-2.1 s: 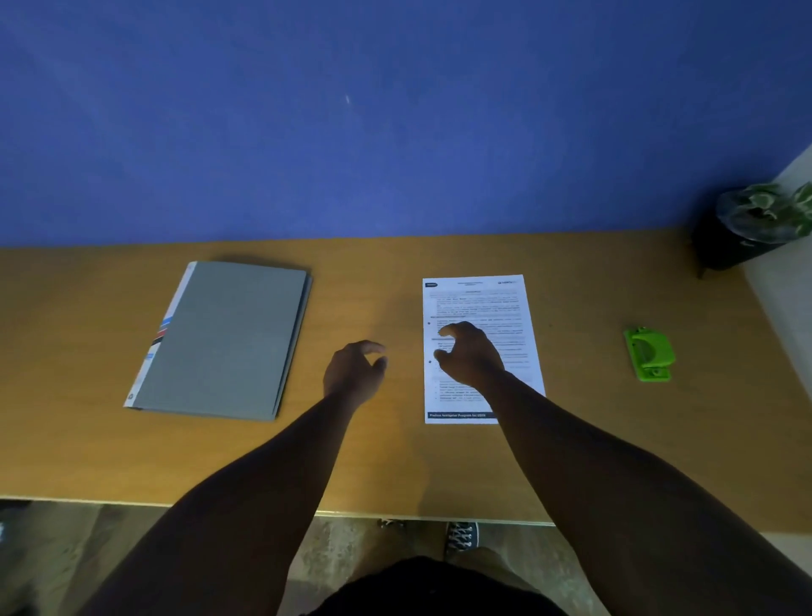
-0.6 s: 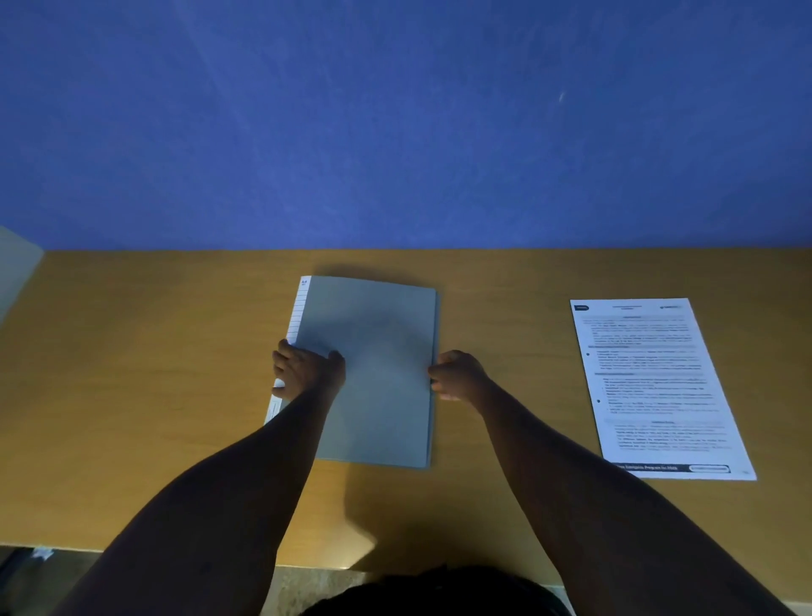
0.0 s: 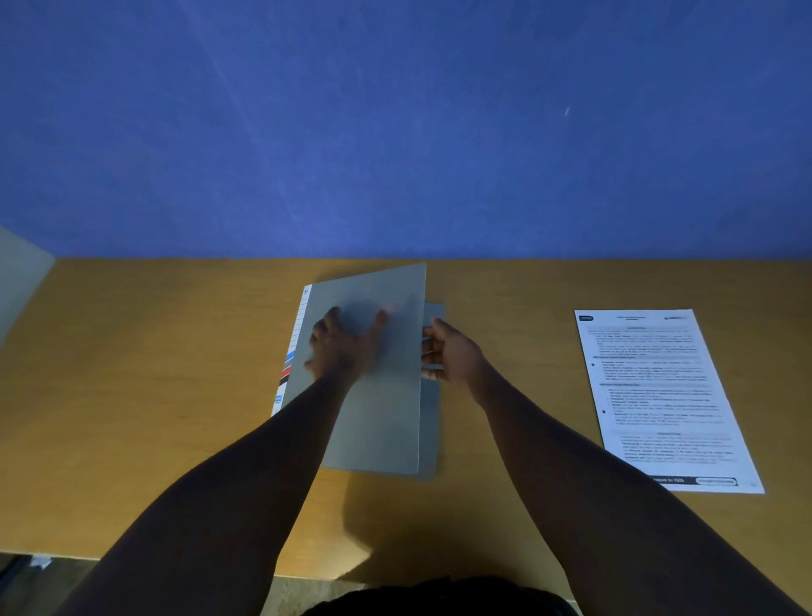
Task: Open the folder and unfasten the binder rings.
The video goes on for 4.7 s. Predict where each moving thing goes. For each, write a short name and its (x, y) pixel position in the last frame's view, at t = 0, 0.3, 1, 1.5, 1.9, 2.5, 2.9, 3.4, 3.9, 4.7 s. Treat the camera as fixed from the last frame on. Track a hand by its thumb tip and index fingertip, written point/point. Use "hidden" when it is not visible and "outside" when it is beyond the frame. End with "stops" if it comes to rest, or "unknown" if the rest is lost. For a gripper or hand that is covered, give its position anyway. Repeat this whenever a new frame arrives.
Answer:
grey ring binder folder: (360, 375) (354, 373) (354, 371) (356, 368) (333, 365) (324, 366) (324, 364) (324, 366) (325, 365) (327, 355)
left hand: (389, 309)/(335, 307) (430, 307)/(369, 290) (377, 287)/(370, 290) (344, 252)/(335, 240) (267, 246)/(247, 182) (305, 360)/(283, 328) (336, 364)/(298, 335) (325, 378)/(303, 341) (320, 376)/(314, 336) (354, 356)/(341, 351)
right hand: (432, 320)/(412, 339) (413, 325)/(395, 332) (425, 374)/(449, 368) (469, 366)/(490, 361) (473, 372)/(484, 359) (454, 366)/(474, 367) (445, 368)/(476, 364) (448, 370)/(457, 355) (444, 369)/(447, 354) (400, 366)/(396, 358)

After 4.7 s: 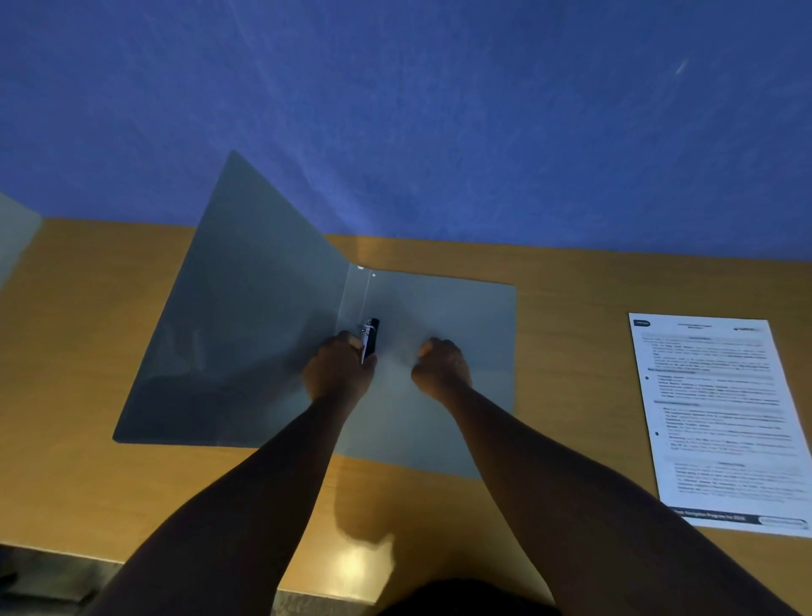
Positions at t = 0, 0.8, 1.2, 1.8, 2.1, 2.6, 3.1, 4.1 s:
left hand: (376, 352)/(361, 345) (363, 345)/(362, 354) (369, 350)/(368, 358) (356, 356)/(366, 354) (354, 355)/(361, 347) (347, 356)/(355, 351) (350, 356)/(356, 350) (360, 329)/(365, 322)
right hand: (428, 367)/(423, 355) (385, 353)/(382, 359) (374, 354)/(376, 353) (365, 345)/(374, 350) (353, 343)/(373, 346) (355, 342)/(366, 347) (357, 344)/(362, 349) (365, 336)/(362, 328)

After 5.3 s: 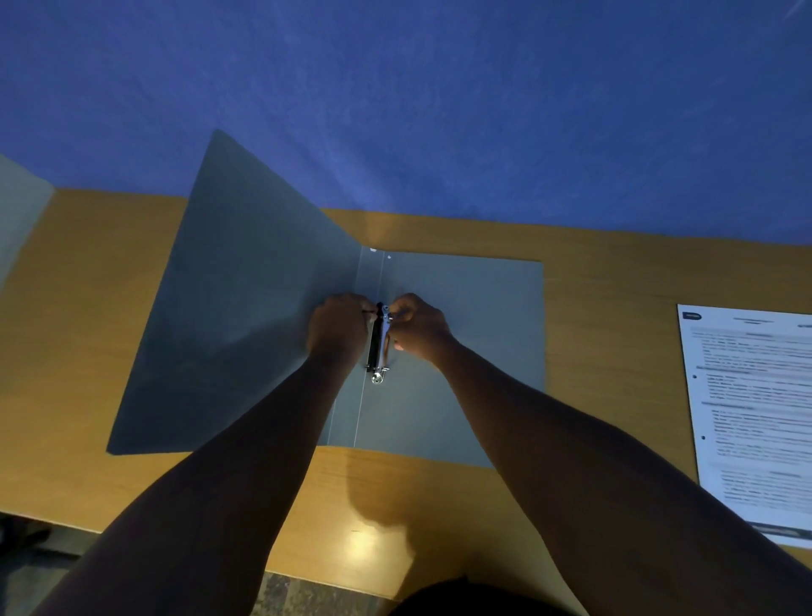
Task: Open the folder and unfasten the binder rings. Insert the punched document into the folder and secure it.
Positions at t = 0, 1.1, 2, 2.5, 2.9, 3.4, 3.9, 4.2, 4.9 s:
punched printed document: (765, 419) (765, 419) (765, 419) (765, 419) (764, 427) (770, 425) (724, 387) (658, 360) (491, 343)
left hand: (366, 311)/(375, 309) (493, 324)/(490, 305) (709, 427)/(672, 399) (746, 445)/(698, 425) (753, 437)/(715, 428) (763, 424)/(747, 411) (706, 387)/(694, 369) (630, 362)/(619, 346) (447, 344)/(441, 333)
right hand: (394, 327)/(387, 316) (592, 362)/(591, 339) outside (807, 484)/outside (811, 481)/outside outside outside (752, 404)/(766, 382) (575, 340)/(574, 334)

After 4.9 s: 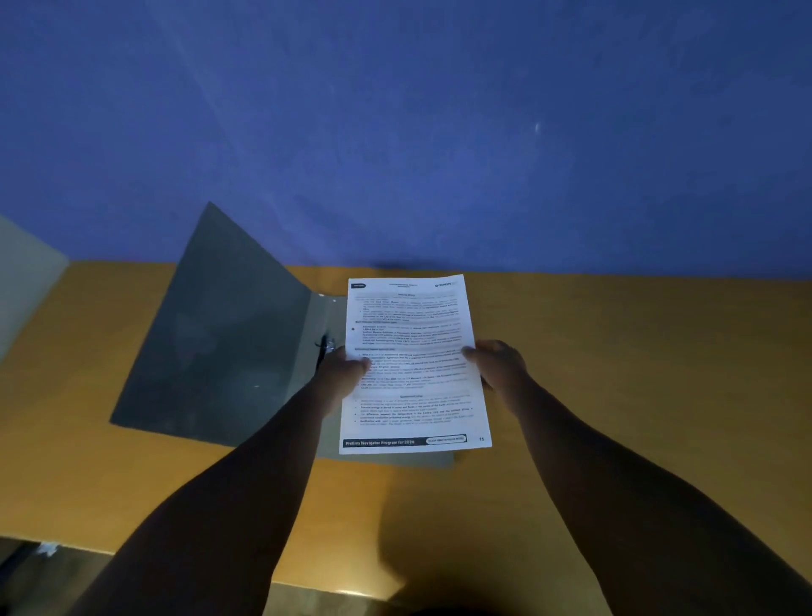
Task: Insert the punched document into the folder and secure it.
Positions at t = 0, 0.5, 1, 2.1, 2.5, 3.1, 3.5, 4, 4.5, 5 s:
punched printed document: (411, 362) (378, 365) (383, 368) (379, 371) (379, 372) (379, 368) (379, 368) (379, 371) (379, 374) (379, 378)
left hand: (367, 359)/(367, 354) (332, 361)/(334, 362) (329, 348)/(327, 360) (337, 340)/(328, 356) (330, 363)/(319, 360) (322, 368)/(315, 378) (330, 346)/(319, 364) (337, 363)/(320, 374) (323, 385)/(313, 380) (318, 392)/(320, 379)
right hand: (465, 351)/(469, 348) (422, 354)/(424, 349) (425, 358)/(428, 350) (421, 361)/(425, 353) (419, 363)/(424, 356) (419, 354)/(419, 347) (420, 355)/(421, 347) (419, 359)/(420, 351) (420, 367)/(420, 360) (419, 374)/(420, 365)

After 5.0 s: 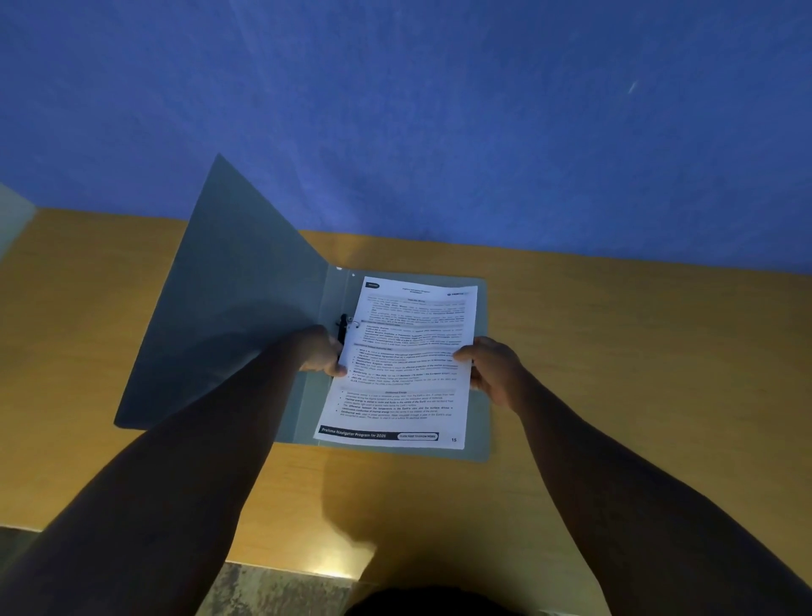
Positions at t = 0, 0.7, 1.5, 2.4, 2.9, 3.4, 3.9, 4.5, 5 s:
left hand: (343, 375)/(342, 360) (346, 380)/(344, 364) (343, 379)/(330, 377) (345, 379)/(336, 365) (353, 344)/(325, 335) (352, 355)/(328, 336) (361, 324)/(343, 326) (355, 323)/(344, 320) (342, 345)/(335, 324)
right hand: (454, 359)/(452, 348) (458, 354)/(453, 342) (436, 381)/(430, 369) (449, 376)/(447, 366) (453, 383)/(460, 371) (458, 379)/(475, 356) (429, 379)/(432, 361) stops

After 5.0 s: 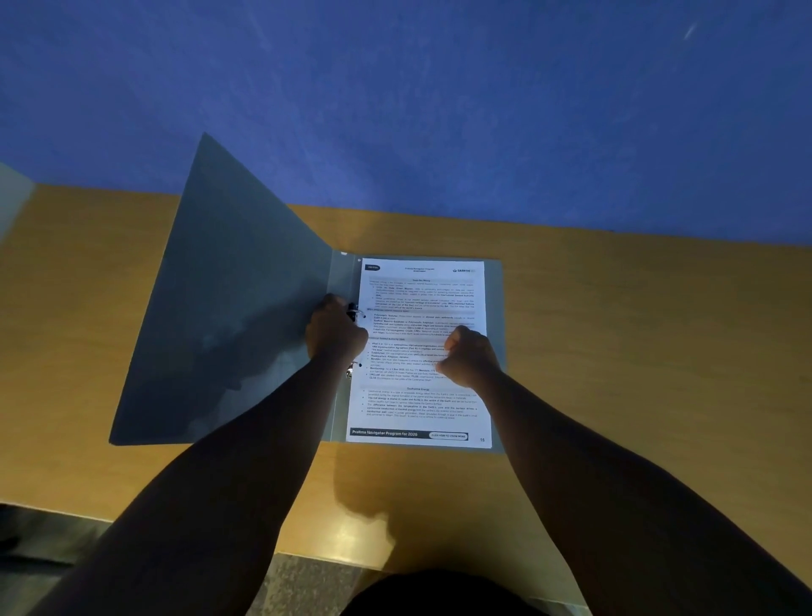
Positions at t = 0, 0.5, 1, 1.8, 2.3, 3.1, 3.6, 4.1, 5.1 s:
left hand: (352, 329)/(345, 307) (352, 330)/(342, 308) (350, 323)/(337, 300) (352, 300)/(345, 317) (370, 301)/(344, 312) (359, 310)/(341, 321) (357, 309)/(339, 317) (359, 304)/(342, 309) (323, 189)/(321, 169)
right hand: (443, 367)/(448, 344) (444, 366)/(448, 345) (442, 366)/(448, 344) (424, 350)/(426, 334) (362, 337)/(383, 306) (356, 334)/(365, 303) (356, 341)/(365, 306) (354, 342)/(366, 308) (392, 345)/(403, 303)

